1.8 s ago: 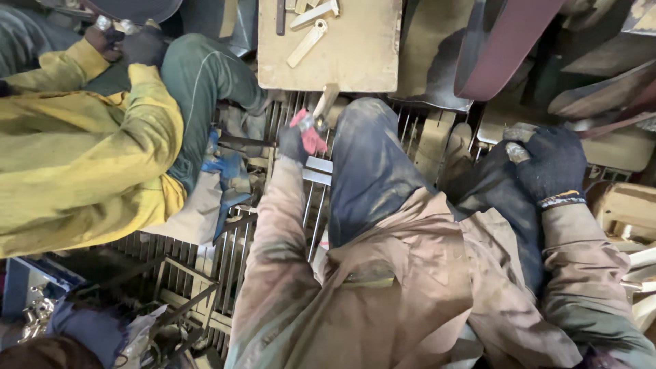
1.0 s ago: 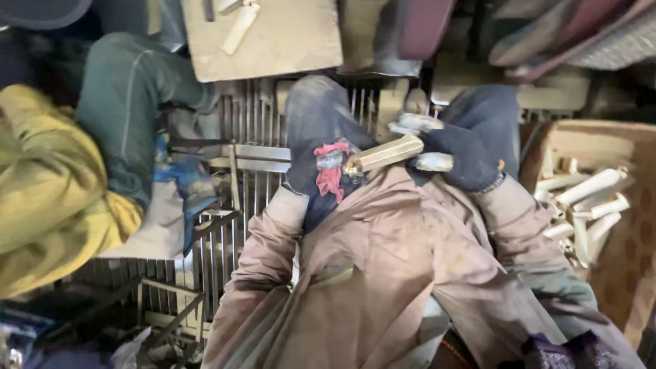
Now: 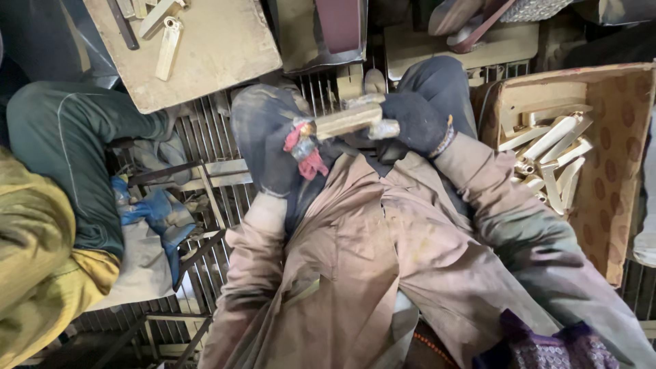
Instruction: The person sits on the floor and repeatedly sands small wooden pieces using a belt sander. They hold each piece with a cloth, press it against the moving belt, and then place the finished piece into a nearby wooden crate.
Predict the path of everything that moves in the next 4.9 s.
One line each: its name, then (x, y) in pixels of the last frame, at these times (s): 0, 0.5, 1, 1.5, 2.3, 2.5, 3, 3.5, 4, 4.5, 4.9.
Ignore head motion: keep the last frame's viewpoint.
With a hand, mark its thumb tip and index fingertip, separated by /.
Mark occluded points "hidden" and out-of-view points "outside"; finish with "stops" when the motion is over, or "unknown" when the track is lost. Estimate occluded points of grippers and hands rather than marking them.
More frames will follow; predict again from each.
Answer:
brass lever handle: (347, 121) (324, 62) (320, 59) (323, 61) (350, 50) (355, 48) (344, 84) (323, 59) stops
left hand: (303, 140)/(306, 132) (286, 81)/(289, 68) (293, 79)/(298, 78) (293, 76)/(295, 61) (317, 64)/(322, 63) (320, 59)/(326, 57) (298, 97)/(306, 91) (289, 71)/(291, 59) (292, 69)/(293, 59) stops
right hand: (370, 133)/(364, 115) (346, 62)/(337, 65) (340, 50)/(340, 60) (343, 55)/(346, 63) (367, 46)/(363, 48) (371, 47)/(367, 48) (367, 98)/(365, 87) (340, 58)/(336, 58) (336, 55)/(337, 59) (341, 51)/(340, 55) (345, 54)/(344, 55)

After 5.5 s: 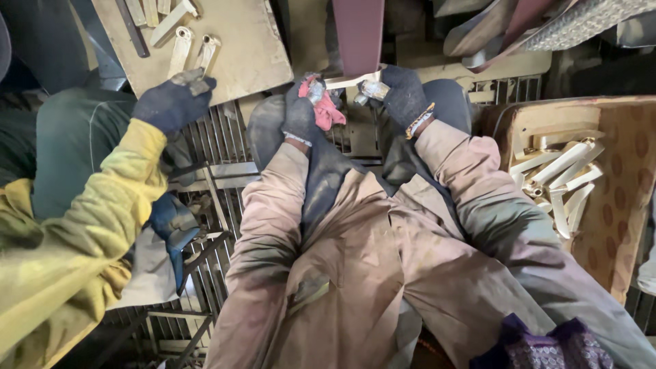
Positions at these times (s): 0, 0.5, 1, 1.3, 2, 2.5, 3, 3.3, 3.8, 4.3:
brass lever handle: (348, 81) (350, 79) (352, 77) (370, 111) (374, 75) (377, 72) (372, 71) (369, 70) (366, 75) (363, 74)
left hand: (311, 81)/(317, 70) (310, 81)/(317, 72) (319, 83)/(324, 74) (326, 116)/(336, 108) (334, 84)/(342, 82) (343, 80)/(344, 72) (338, 84)/(340, 80) (336, 77)/(338, 67) (333, 80)/(334, 73) (328, 81)/(330, 75)
right hand: (368, 85)/(366, 84) (368, 85)/(366, 83) (369, 81)/(368, 77) (398, 112)/(395, 104) (391, 86)/(388, 77) (394, 70)/(392, 69) (393, 76)/(388, 60) (388, 72)/(384, 58) stops

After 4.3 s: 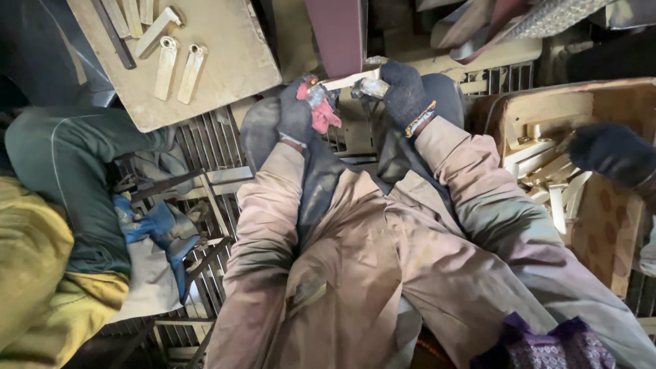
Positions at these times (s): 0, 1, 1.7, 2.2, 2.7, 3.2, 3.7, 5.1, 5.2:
brass lever handle: (347, 81) (340, 80) (342, 109) (335, 80) (329, 79) (329, 82) (328, 84) (371, 166) (372, 167)
left hand: (314, 88)/(315, 83) (311, 92)/(312, 81) (299, 128)/(306, 123) (303, 89)/(305, 84) (294, 91)/(295, 78) (290, 92)/(296, 82) (294, 95)/(301, 85) (340, 199)/(332, 179) (339, 199)/(330, 178)
right hand: (368, 80)/(363, 67) (358, 83)/(354, 78) (369, 121)/(358, 107) (353, 80)/(348, 81) (349, 82)/(345, 81) (347, 85)/(346, 82) (347, 83)/(343, 79) (403, 160)/(387, 138) (403, 154)/(388, 137)

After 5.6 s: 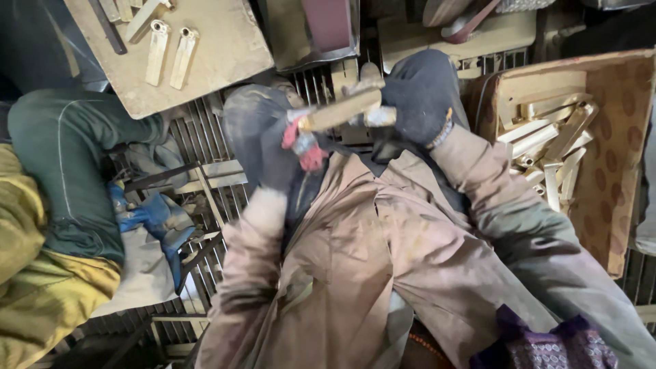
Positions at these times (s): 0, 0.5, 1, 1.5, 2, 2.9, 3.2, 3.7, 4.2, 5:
brass lever handle: (341, 111) (327, 60) (331, 58) (335, 58) (341, 58) (345, 51) (347, 52) (352, 107) (367, 133) (349, 62)
left hand: (301, 138)/(302, 120) (299, 70)/(299, 62) (300, 68)/(301, 58) (308, 70)/(308, 61) (310, 66)/(315, 63) (316, 63)/(315, 54) (317, 65)/(318, 56) (317, 128)/(326, 120) (327, 153)/(331, 148) (316, 72)/(319, 66)
right hand: (373, 121)/(365, 104) (345, 60)/(342, 63) (347, 53)/(343, 52) (349, 57)/(347, 54) (359, 57)/(354, 50) (365, 54)/(361, 52) (365, 53)/(361, 53) (369, 110)/(371, 87) (392, 140)/(382, 112) (368, 71)/(374, 65)

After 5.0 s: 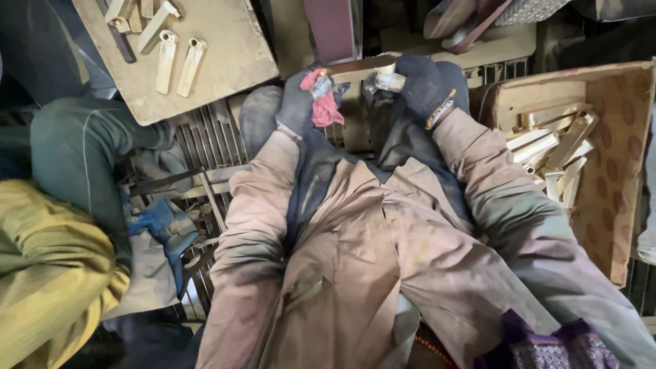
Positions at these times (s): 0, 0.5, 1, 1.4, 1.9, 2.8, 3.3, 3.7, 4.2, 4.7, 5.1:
brass lever handle: (359, 69) (356, 68) (352, 66) (345, 66) (338, 72) (381, 125) (390, 128) (409, 132) (550, 165) (531, 128) (531, 128)
left hand: (326, 78)/(328, 72) (324, 72)/(326, 67) (319, 70)/(323, 69) (313, 71)/(317, 65) (308, 77)/(310, 70) (355, 144)/(359, 150) (370, 167)/(367, 166) (398, 172)/(403, 147) (348, 151)/(354, 131) (257, 125)/(238, 105) (238, 130)/(226, 114)
right hand: (379, 78)/(384, 72) (373, 60)/(370, 61) (369, 59)/(364, 56) (362, 57)/(357, 53) (353, 65)/(352, 66) (423, 114)/(407, 81) (456, 112)/(424, 77) (485, 98)/(454, 78) (609, 141)/(610, 124) (465, 124)/(460, 109) (387, 105)/(381, 93)

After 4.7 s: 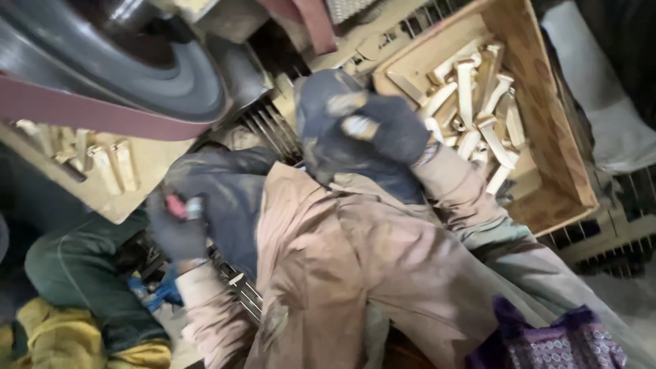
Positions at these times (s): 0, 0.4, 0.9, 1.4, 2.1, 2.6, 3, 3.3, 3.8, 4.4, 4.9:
brass lever handle: (126, 166) (126, 166) (126, 166) (108, 161) (185, 200) (263, 178) (253, 169) (233, 141) (217, 104) (221, 102) (226, 95)
left hand: (188, 197)/(164, 188) (185, 203)/(167, 194) (130, 199)/(129, 200) (124, 173)/(115, 175) (165, 230)/(178, 220) (243, 205)/(241, 183) (238, 193)/(240, 180) (212, 168)/(217, 158) (211, 123)/(216, 124) (210, 120)/(210, 113) (220, 112)/(218, 106)
right hand: (355, 126)/(345, 114) (286, 134)/(275, 126) (261, 130)/(250, 122) (249, 129)/(239, 122) (253, 162)/(234, 150) (264, 177)/(254, 173) (261, 178)/(252, 165) (248, 143)/(246, 134) (214, 100)/(216, 102) (215, 99)/(222, 100) (217, 93)/(220, 95)

